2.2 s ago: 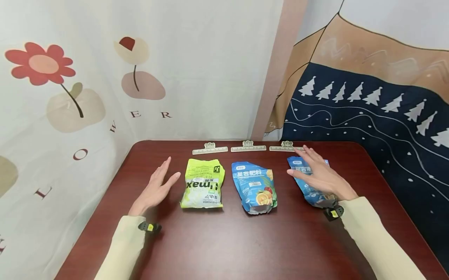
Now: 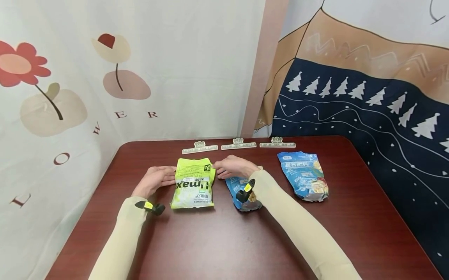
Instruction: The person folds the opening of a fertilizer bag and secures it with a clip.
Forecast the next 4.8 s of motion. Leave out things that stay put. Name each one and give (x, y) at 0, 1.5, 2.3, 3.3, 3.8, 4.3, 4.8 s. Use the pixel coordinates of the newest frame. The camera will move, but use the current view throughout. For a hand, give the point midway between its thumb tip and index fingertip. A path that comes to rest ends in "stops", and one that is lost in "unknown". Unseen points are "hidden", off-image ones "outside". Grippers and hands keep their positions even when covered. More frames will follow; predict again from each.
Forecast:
green fertilizer bag: (194, 184) (193, 182) (193, 176) (193, 168) stops
left hand: (169, 170) (172, 169) (168, 159) (161, 158) (159, 162) stops
right hand: (208, 167) (205, 169) (205, 160) stops

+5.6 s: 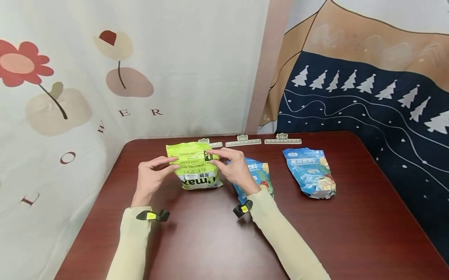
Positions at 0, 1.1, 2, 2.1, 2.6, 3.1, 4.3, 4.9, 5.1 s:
green fertilizer bag: (196, 167) (200, 174) (201, 175) (201, 175) (201, 175) (201, 177) stops
left hand: (170, 162) (173, 163) (174, 162) (174, 162) (177, 161) (188, 163) (188, 166) (185, 166) (185, 166)
right hand: (201, 157) (206, 161) (205, 160) (206, 160) (204, 161) (195, 162) (194, 166) stops

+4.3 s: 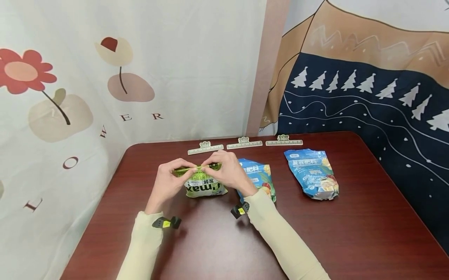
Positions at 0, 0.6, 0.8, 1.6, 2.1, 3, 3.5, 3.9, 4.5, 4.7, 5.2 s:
left hand: (190, 169) (186, 168) (186, 169) (184, 173) (182, 168) (175, 172) stops
right hand: (195, 169) (198, 168) (198, 168) (206, 172) (204, 168) (210, 169) (210, 170) (210, 168) (210, 153) (207, 150) (201, 145)

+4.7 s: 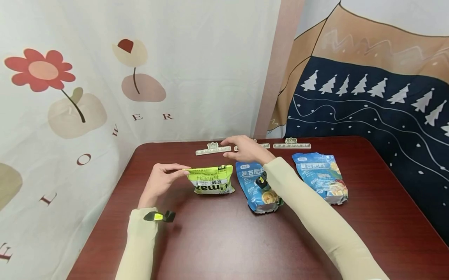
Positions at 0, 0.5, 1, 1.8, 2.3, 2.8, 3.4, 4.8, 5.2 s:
right hand: (215, 151) (209, 146) (206, 144) (207, 149) (205, 147) (203, 147) (202, 146) (208, 143) (209, 143)

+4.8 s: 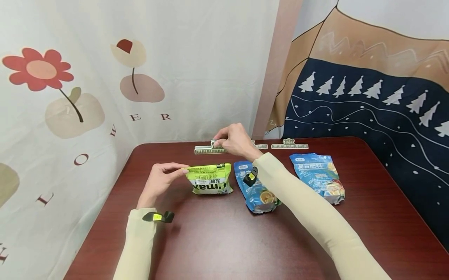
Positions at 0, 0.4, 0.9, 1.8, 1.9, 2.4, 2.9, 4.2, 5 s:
long white bag clip: (212, 149) (212, 149) (211, 154) (207, 163) (206, 164) (202, 166) (198, 168) (205, 169) (206, 169)
right hand: (207, 143) (208, 143) (207, 148) (203, 157) (203, 158) (198, 162) (194, 165) (211, 166) (220, 170)

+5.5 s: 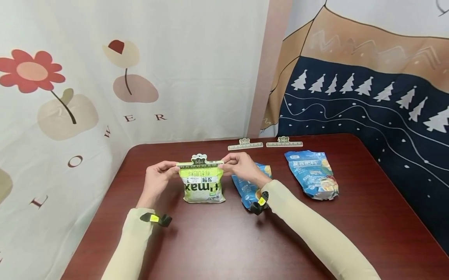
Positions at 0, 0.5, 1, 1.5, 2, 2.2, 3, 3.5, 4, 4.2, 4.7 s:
left hand: (173, 166) (174, 165) (176, 167) (179, 168) (178, 165) (178, 157) (212, 154) (225, 165) (227, 172) stops
right hand: (213, 166) (212, 165) (211, 169) (213, 170) (213, 166) (214, 161) (241, 155) (261, 158) (264, 164) stops

